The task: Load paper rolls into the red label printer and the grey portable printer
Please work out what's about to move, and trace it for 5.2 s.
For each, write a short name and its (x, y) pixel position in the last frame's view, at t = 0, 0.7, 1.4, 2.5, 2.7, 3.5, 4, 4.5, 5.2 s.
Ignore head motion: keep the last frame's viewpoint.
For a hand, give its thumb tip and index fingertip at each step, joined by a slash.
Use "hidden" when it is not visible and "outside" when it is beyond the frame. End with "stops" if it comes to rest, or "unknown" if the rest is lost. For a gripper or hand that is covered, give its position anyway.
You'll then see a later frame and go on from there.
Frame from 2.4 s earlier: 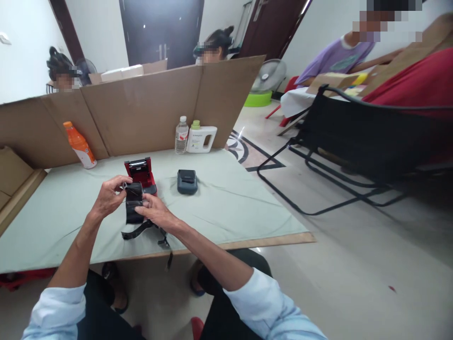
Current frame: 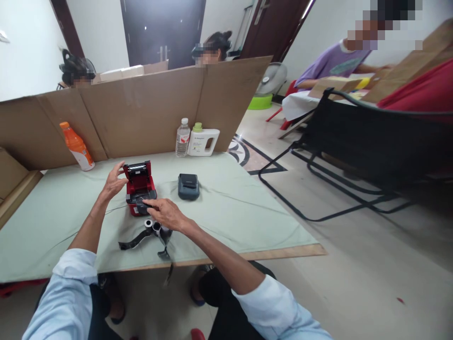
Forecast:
red and black label printer: (141, 195) (140, 195) (140, 193) (139, 193) (140, 193) (139, 196) (134, 194) (87, 196) (89, 198)
left hand: (125, 181)/(125, 162) (132, 204)/(134, 184) (131, 208)/(134, 191) (133, 208)/(133, 189) (135, 208)/(134, 190) (134, 211)/(132, 192) (128, 210)/(125, 188) (86, 210)/(80, 192) (176, 196)/(185, 186)
right hand: (149, 210)/(140, 203) (148, 212)/(142, 205) (151, 212)/(143, 204) (150, 203)/(149, 189) (147, 201)/(149, 191) (152, 210)/(149, 191) (147, 208)/(143, 192) unknown

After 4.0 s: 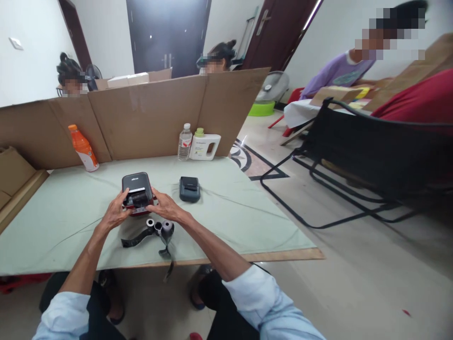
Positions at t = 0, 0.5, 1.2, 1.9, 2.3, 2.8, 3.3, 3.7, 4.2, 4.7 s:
red and black label printer: (137, 193) (93, 195) stops
grey portable printer: (189, 189) (189, 189) (189, 186) (145, 196) (145, 196) (147, 198) (147, 199) (147, 196) stops
left hand: (131, 209)/(128, 188) (91, 208)/(86, 190) (178, 197)/(187, 188) (136, 210)/(141, 196) (141, 209)/(138, 198) (143, 213)/(140, 202) (137, 202)/(142, 198) (139, 197)/(140, 194) (140, 192)/(138, 186) (139, 193)/(138, 185)

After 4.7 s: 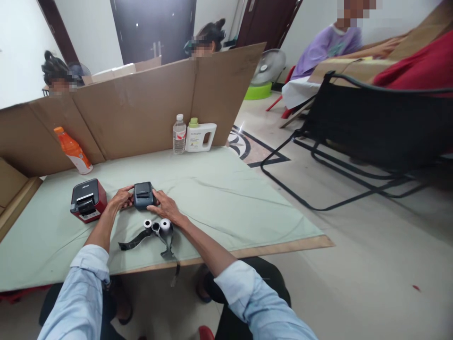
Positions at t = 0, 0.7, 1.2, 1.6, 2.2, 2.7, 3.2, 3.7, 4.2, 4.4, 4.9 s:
small paper roll with grey tail: hidden hidden (143, 190) (142, 192) (141, 190) (142, 188) (143, 187) (141, 182) (175, 211) (180, 222) (176, 222)
left hand: (134, 195)/(133, 186) (136, 193)/(136, 183) (137, 176)/(138, 177) (133, 173)/(135, 179) (131, 192)/(134, 189) (134, 194)/(137, 177) (141, 187)/(142, 190) (141, 184)/(142, 184) (176, 213)/(182, 215) (173, 222)/(181, 225) (149, 219)/(160, 210)
right hand: (148, 207)/(148, 190) (148, 207)/(149, 190) (148, 203)/(148, 188) (147, 196)/(144, 192) (147, 187)/(145, 190) (145, 188)/(143, 189) (144, 189)/(141, 186) (145, 177)/(142, 181) (190, 225)/(192, 229) (186, 238)/(185, 239) (179, 248)/(185, 247)

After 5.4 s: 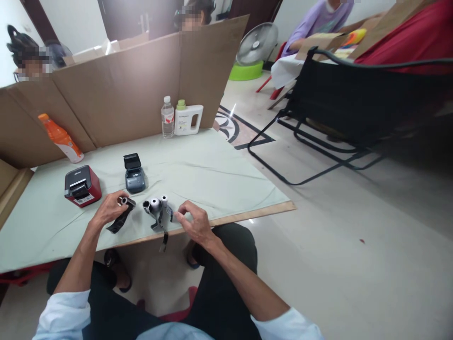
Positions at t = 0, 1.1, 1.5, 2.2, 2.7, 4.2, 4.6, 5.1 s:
paper roll with long black tail: (124, 201) (131, 173) (129, 185) (134, 176) (135, 176) hidden hidden hidden
left hand: (125, 205)/(129, 199) (124, 171)/(121, 166) (124, 182)/(124, 177) (130, 174)/(133, 170) (130, 175)/(134, 171) (122, 186)/(133, 175) (134, 193)/(131, 175) (135, 191)/(132, 175)
right hand: (175, 211)/(180, 217) (134, 186)/(140, 188) (135, 199)/(134, 188) (141, 185)/(137, 183) (140, 187)/(136, 185) (143, 189)/(142, 184) stops

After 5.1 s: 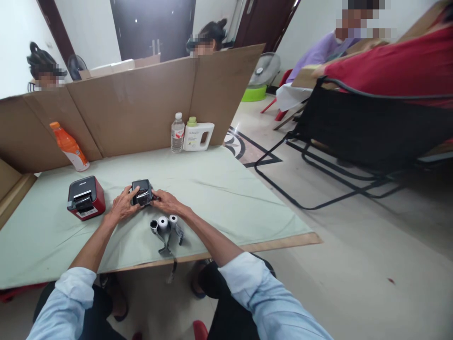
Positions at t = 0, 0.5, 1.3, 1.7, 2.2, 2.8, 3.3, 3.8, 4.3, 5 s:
red and black label printer: (86, 198) (86, 198) (86, 198) (86, 198) (86, 198) (86, 198) (82, 204) (94, 201) (136, 198) (137, 195)
grey portable printer: (142, 193) (142, 192) (165, 180) (179, 178) (177, 180) stops
left hand: (141, 204)/(139, 187) (142, 207)/(140, 188) (164, 193)/(164, 175) (177, 192)/(177, 174) (176, 194)/(177, 176) (102, 178)/(97, 163) (77, 201)/(77, 200) (92, 202)/(92, 195) (136, 203)/(133, 189) (123, 206)/(127, 186)
right hand: (150, 202)/(151, 200) (150, 204)/(151, 200) (167, 191)/(172, 189) (181, 187)/(185, 188) (188, 192)/(186, 191) (195, 171)/(190, 168) (94, 214)/(94, 202) (100, 219)/(98, 205) (146, 208)/(141, 200) (147, 209)/(141, 190)

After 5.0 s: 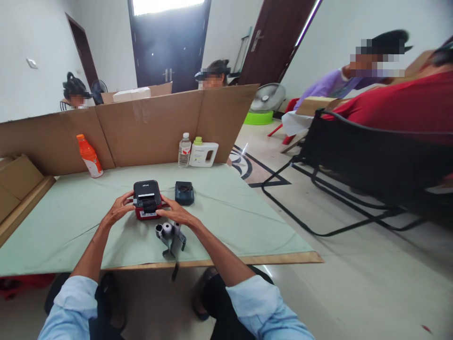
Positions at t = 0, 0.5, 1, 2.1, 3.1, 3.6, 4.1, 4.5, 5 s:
paper roll with wide black tail: hidden hidden hidden hidden (149, 198) (147, 198) (145, 185) (141, 180) (132, 207)
left hand: (135, 208)/(139, 191) (134, 203)/(138, 188) (135, 206)/(139, 196) (140, 210)/(138, 203) (136, 204)/(140, 196) (136, 198)/(144, 192) (145, 193)/(145, 192) (145, 186)/(145, 186) (129, 206)/(132, 203)
right hand: (156, 212)/(152, 196) (157, 214)/(152, 198) (157, 215)/(154, 199) (156, 212)/(152, 195) (155, 211)/(154, 190) (156, 201)/(147, 196) (146, 178)/(147, 185) (145, 173)/(144, 180) (152, 214)/(139, 212)

